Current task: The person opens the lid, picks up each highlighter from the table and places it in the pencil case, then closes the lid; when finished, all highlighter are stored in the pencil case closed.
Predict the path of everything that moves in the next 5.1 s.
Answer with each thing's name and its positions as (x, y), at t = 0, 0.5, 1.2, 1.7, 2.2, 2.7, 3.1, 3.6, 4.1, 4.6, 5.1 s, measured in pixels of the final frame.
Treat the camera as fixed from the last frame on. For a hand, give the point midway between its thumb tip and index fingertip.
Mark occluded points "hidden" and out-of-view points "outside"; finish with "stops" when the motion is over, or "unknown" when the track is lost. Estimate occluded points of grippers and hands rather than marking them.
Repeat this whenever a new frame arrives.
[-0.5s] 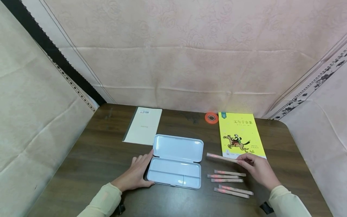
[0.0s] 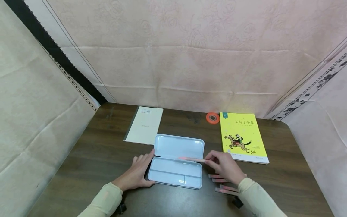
pink-tipped highlighter: (192, 160) (180, 163) stops
pink-tipped highlighter: (230, 173) (230, 173) (230, 173) (230, 173) (230, 173) (231, 173) (231, 173) (229, 165) (203, 160) (182, 164) (180, 166)
right hand: (204, 163) (190, 166) (190, 166) (219, 159) (244, 171) (244, 176) (244, 176) (242, 169) (215, 163) (193, 167) (190, 168)

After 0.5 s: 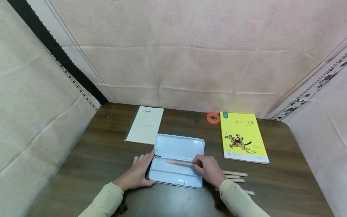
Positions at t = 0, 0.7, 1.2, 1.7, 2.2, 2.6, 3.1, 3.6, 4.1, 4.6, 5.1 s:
pink-tipped highlighter: (233, 173) (233, 173) (233, 173) (233, 173) (232, 173) (231, 172) (230, 164) (204, 159) (182, 163) (180, 165) (180, 171)
right hand: (191, 166) (190, 165) (220, 158) (244, 170) (244, 175) (244, 176) (243, 168) (216, 163) (193, 167) stops

